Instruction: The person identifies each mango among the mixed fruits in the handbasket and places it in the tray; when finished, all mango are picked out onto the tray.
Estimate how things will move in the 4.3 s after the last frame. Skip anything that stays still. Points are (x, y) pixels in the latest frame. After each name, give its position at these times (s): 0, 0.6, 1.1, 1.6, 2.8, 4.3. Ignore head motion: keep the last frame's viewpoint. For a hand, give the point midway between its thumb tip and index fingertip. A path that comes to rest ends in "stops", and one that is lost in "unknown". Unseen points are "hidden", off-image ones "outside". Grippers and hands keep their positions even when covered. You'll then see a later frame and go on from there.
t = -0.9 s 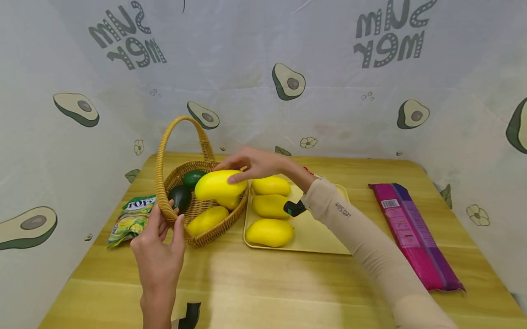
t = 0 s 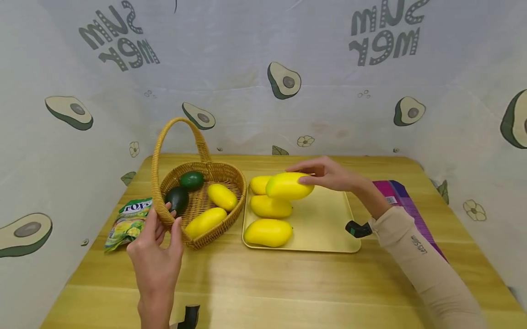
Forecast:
yellow mango: (290, 186) (312, 186) (313, 188) (311, 185) (310, 187) (302, 195)
right hand: (303, 176) (328, 176) (327, 180) (325, 177) (324, 177) (224, 171)

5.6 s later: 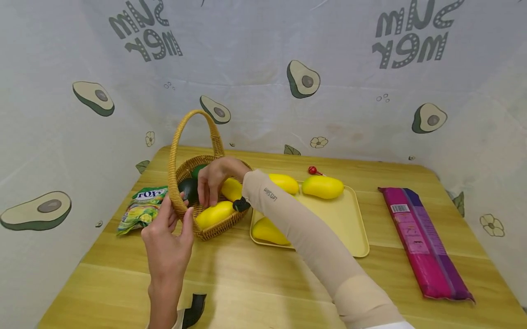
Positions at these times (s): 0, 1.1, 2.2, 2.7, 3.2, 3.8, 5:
yellow mango: (215, 215) (214, 211) (232, 185) (250, 185) (274, 189) (303, 194) (332, 207)
right hand: (214, 207) (213, 207) (235, 180) (257, 183) (284, 187) (313, 192) (342, 206)

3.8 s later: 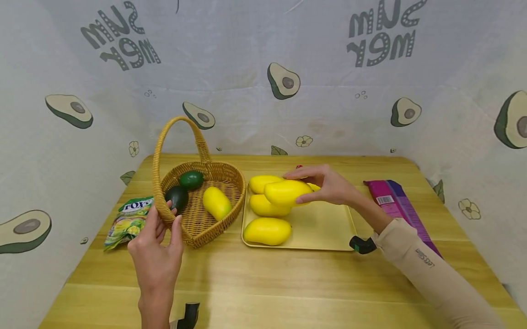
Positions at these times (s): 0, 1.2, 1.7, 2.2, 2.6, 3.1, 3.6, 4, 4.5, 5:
yellow mango: (288, 193) (319, 203) stops
yellow mango: (217, 203) (217, 203) (217, 203) (217, 203) (217, 203) (217, 203) (217, 203) (217, 203) (217, 203) (202, 207)
right hand: (300, 190) (330, 202) (330, 204) (331, 204) (330, 204) (328, 192) (294, 184) (257, 185) (228, 187) (216, 193)

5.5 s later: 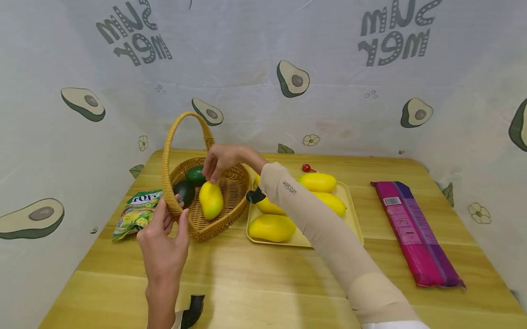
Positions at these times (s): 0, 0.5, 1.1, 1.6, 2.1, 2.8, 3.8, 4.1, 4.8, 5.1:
yellow mango: (211, 200) (213, 198) (213, 199) (215, 198) (210, 196) (218, 185) (269, 197) (287, 202) (317, 221) (322, 227)
right hand: (215, 179) (213, 180) (210, 188) (210, 188) (212, 184) (228, 175) (284, 189) (303, 196) (334, 218) (340, 224)

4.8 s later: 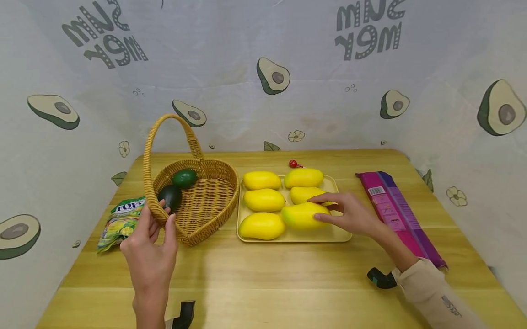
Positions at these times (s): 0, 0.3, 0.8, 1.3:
yellow mango: (306, 216) (311, 221) stops
right hand: (322, 211) (328, 216) (329, 220) (330, 220)

